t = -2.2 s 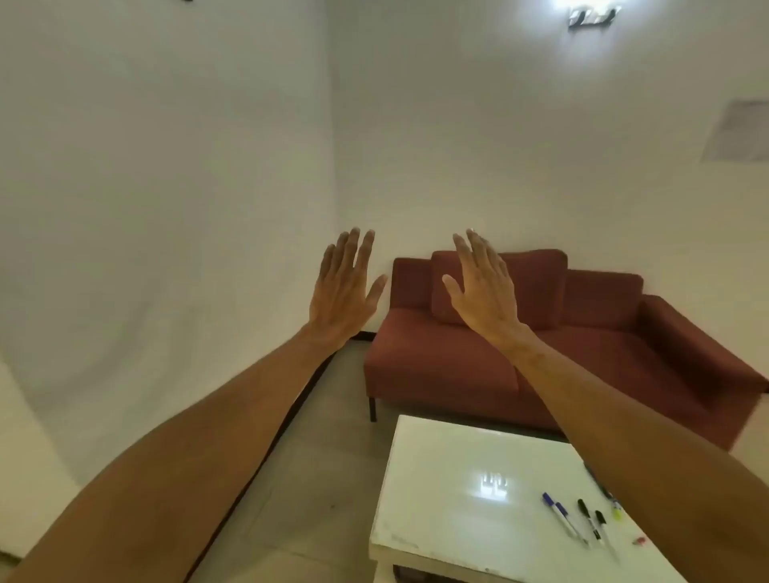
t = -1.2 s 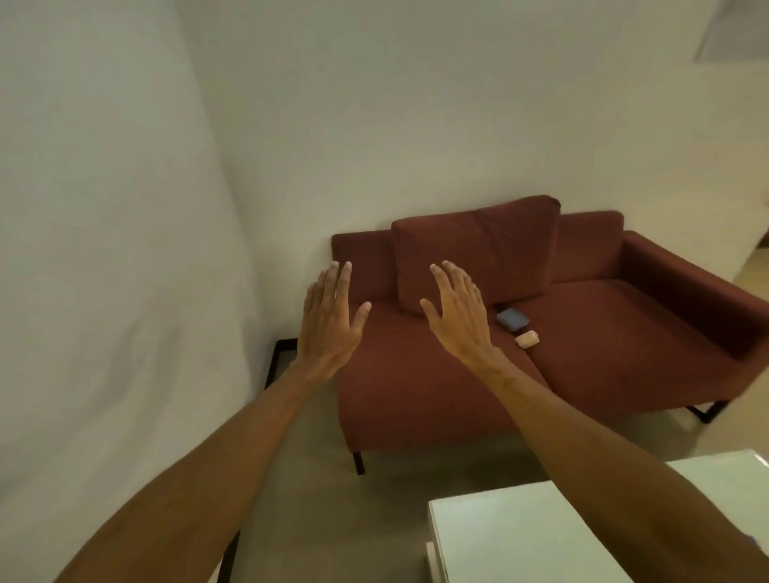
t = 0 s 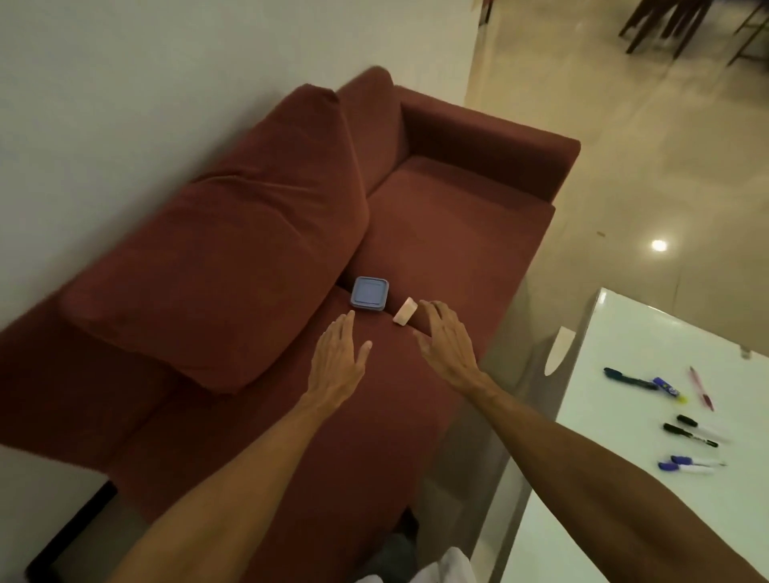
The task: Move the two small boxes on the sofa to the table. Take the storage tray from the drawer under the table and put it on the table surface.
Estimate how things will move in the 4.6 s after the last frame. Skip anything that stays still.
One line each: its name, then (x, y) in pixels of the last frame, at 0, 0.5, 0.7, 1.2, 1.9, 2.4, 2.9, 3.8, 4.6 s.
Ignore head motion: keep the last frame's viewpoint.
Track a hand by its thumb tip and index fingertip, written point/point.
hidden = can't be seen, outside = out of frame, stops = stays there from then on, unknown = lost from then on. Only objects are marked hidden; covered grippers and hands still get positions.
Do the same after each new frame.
blue square lidded box: (370, 293) (370, 293) (370, 293) (376, 296) (516, 320) (598, 374) (612, 395) (618, 394) (618, 394)
small pink lidded box: (405, 311) (405, 311) (404, 310) (407, 309) (565, 338) (649, 424) (654, 431) (659, 425) (659, 425)
left hand: (367, 341)/(348, 311) (371, 299)/(357, 285) (367, 295)/(348, 287) (372, 296)/(360, 292) (511, 319)/(496, 311) (594, 368)/(582, 357) (606, 392)/(592, 381) (675, 443)/(668, 427) outside
right hand: (414, 333)/(422, 302) (406, 305)/(414, 292) (401, 302)/(417, 298) (406, 301)/(413, 297) (569, 340)/(583, 333) (651, 424)/(669, 429) (651, 430)/(666, 444) (729, 508)/(747, 518) outside

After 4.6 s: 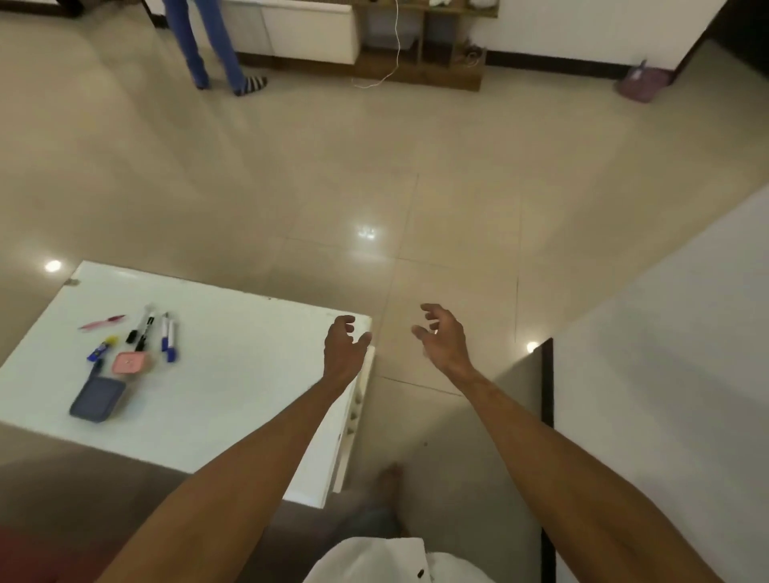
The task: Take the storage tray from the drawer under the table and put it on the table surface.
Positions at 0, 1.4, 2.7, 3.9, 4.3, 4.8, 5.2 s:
gray perforated storage tray: hidden hidden (305, 298) (322, 319) (327, 260) (293, 239) (264, 300)
pink compartment organizer: hidden hidden hidden (345, 326) (351, 263) (322, 243) (296, 307)
left hand: (368, 333)/(355, 322) (292, 185)/(277, 197) (329, 277)/(334, 287) (358, 313)/(363, 323) (364, 249)/(368, 259) (340, 225)/(345, 237) (321, 287)/(325, 300)
right hand: (414, 328)/(422, 309) (291, 145)/(273, 142) (289, 273)/(284, 278) (292, 300)/(288, 308) (301, 241)/(298, 248) (262, 217)/(256, 226) (234, 266)/(226, 277)

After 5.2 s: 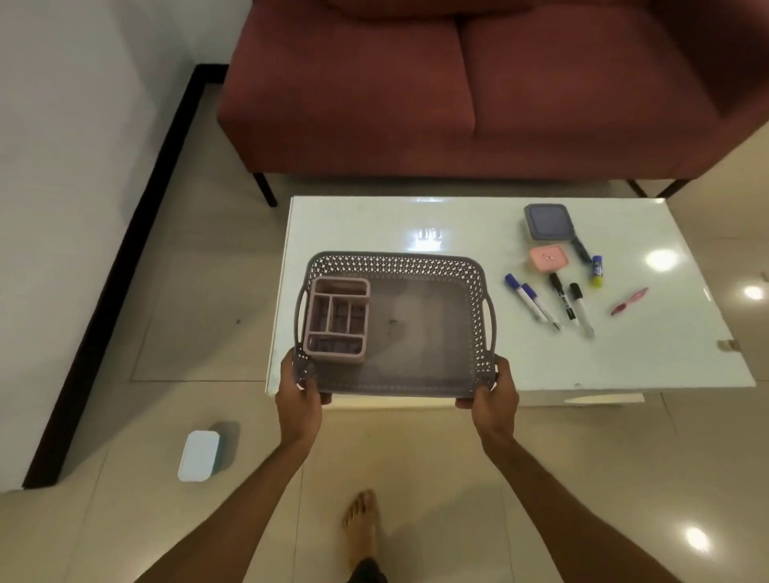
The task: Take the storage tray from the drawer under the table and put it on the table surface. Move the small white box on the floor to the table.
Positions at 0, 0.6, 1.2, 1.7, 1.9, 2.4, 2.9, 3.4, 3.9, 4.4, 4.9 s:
gray perforated storage tray: (395, 325) (386, 277) stops
white-lidded teal box: (199, 456) (199, 456) (199, 456) (199, 456) (199, 456) (199, 456) (197, 454) (185, 444) (406, 392) (518, 339) (516, 321)
pink compartment organizer: (338, 319) (341, 275) stops
left hand: (312, 370)/(300, 348) (318, 314)/(311, 296) (275, 349)/(254, 330) (70, 511)/(47, 480) (37, 535)/(15, 508) (133, 469)/(133, 461) (178, 466)/(180, 451) (162, 459)/(163, 431) (380, 403)/(380, 366) (500, 345)/(495, 323) (502, 328)/(493, 312)
right hand: (483, 385)/(481, 358) (451, 317)/(454, 305) (405, 340)/(414, 319) (195, 434)/(196, 399) (138, 464)/(151, 423) (185, 455)/(209, 432) (204, 457)/(214, 437) (180, 443)/(214, 417) (430, 400)/(435, 374) (541, 342)/(537, 329) (537, 322)/(531, 316)

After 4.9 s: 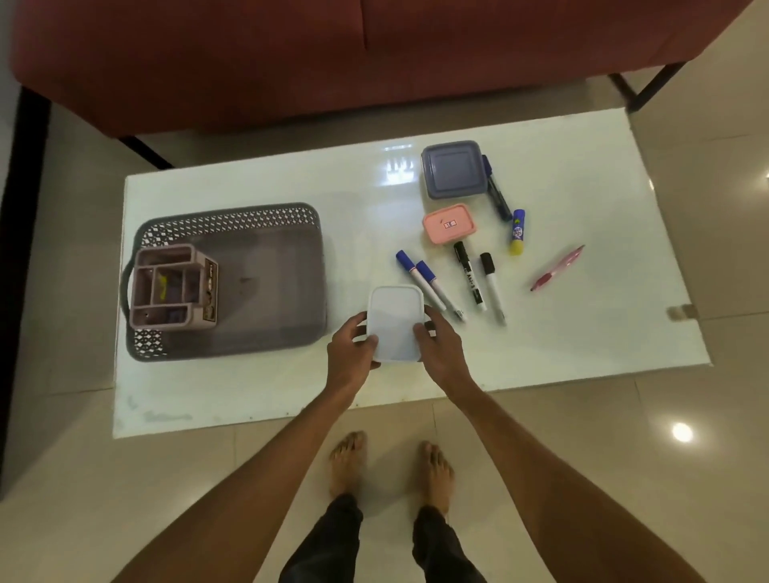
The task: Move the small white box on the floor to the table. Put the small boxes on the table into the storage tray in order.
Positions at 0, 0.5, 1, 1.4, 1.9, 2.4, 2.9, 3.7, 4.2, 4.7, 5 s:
blue square lidded box: (454, 169) (454, 169) (454, 169) (453, 171) (410, 172) (244, 253) (279, 250) stops
small pink lidded box: (449, 225) (449, 225) (449, 225) (449, 225) (449, 225) (449, 225) (449, 225) (449, 225) (449, 225) (444, 224) (427, 222)
left hand: (374, 336)/(367, 313) (359, 307)/(352, 289) (399, 192)/(397, 184) (431, 166)/(417, 164) (379, 183)/(377, 165) (202, 273)/(199, 246) (253, 281)/(252, 248) (246, 269)/(253, 246) (374, 242)/(384, 224) (424, 229)/(421, 220) (404, 226)/(401, 211)
right hand: (418, 325)/(418, 311) (441, 302)/(444, 285) (475, 188)/(479, 175) (474, 163)/(485, 156) (433, 172)/(442, 156) (271, 258)/(272, 233) (286, 273)/(293, 239) (302, 253)/(308, 234) (436, 235)/(446, 211) (456, 232)/(457, 203) (451, 219)/(443, 201)

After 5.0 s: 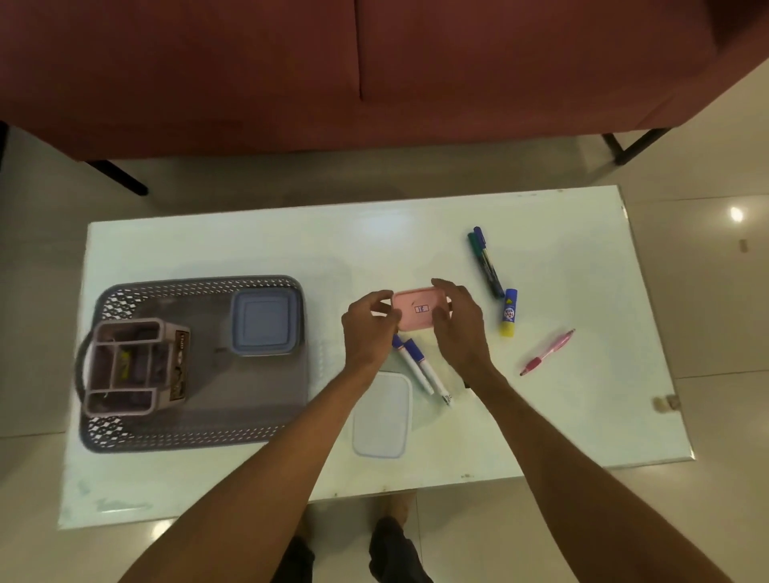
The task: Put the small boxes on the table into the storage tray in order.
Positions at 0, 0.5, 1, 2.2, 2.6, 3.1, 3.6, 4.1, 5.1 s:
small pink lidded box: (419, 308) (241, 386) (261, 383) stops
white-lidded teal box: (382, 415) (382, 415) (382, 415) (382, 415) (374, 408) (304, 389) (187, 333) (189, 322) (193, 358)
left hand: (395, 313)/(392, 295) (210, 389)/(208, 366) (241, 389)/(240, 372) (366, 428)/(357, 406) (355, 415)/(340, 394) (267, 406)/(262, 385) (164, 361)/(150, 342) (152, 346)/(152, 324) (156, 377)/(152, 355)
right hand: (444, 309)/(437, 285) (266, 379)/(268, 357) (259, 383)/(272, 364) (397, 421)/(418, 401) (397, 413)/(399, 409) (341, 384)/(341, 369) (219, 321)/(215, 328) (219, 319)/(217, 332) (218, 359)/(223, 363)

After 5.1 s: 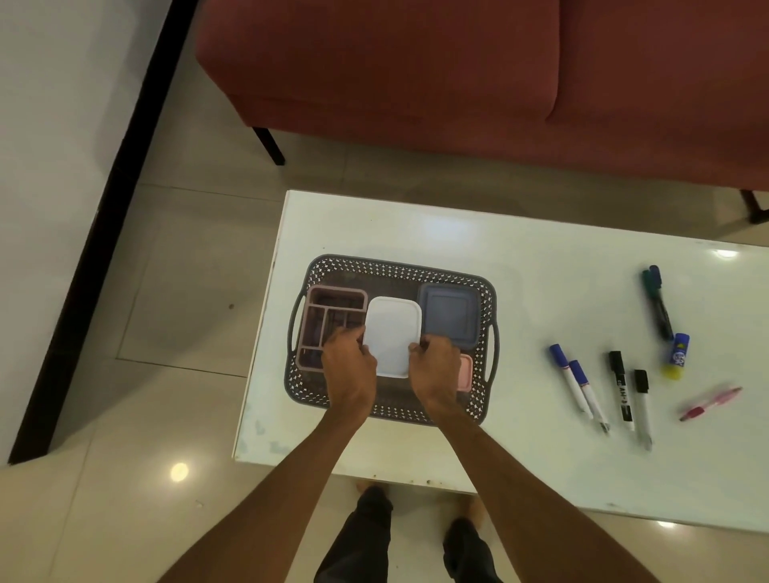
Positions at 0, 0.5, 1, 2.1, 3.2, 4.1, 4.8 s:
white-lidded teal box: (392, 337) (392, 327) (392, 316) (392, 302) (391, 303) (390, 310) (385, 350)
pink compartment organizer: (332, 328) (332, 328) (332, 328) (330, 338) stops
left hand: (368, 348)/(366, 327) (374, 350)/(367, 327) (373, 341)/(370, 317) (350, 387)/(349, 362) (347, 400)/(346, 368) stops
right hand: (414, 342)/(414, 347) (387, 346)/(406, 320) (390, 336)/(400, 308) (389, 338)/(395, 317) (399, 331)/(413, 321) (410, 345)/(413, 341) (394, 358)/(413, 316)

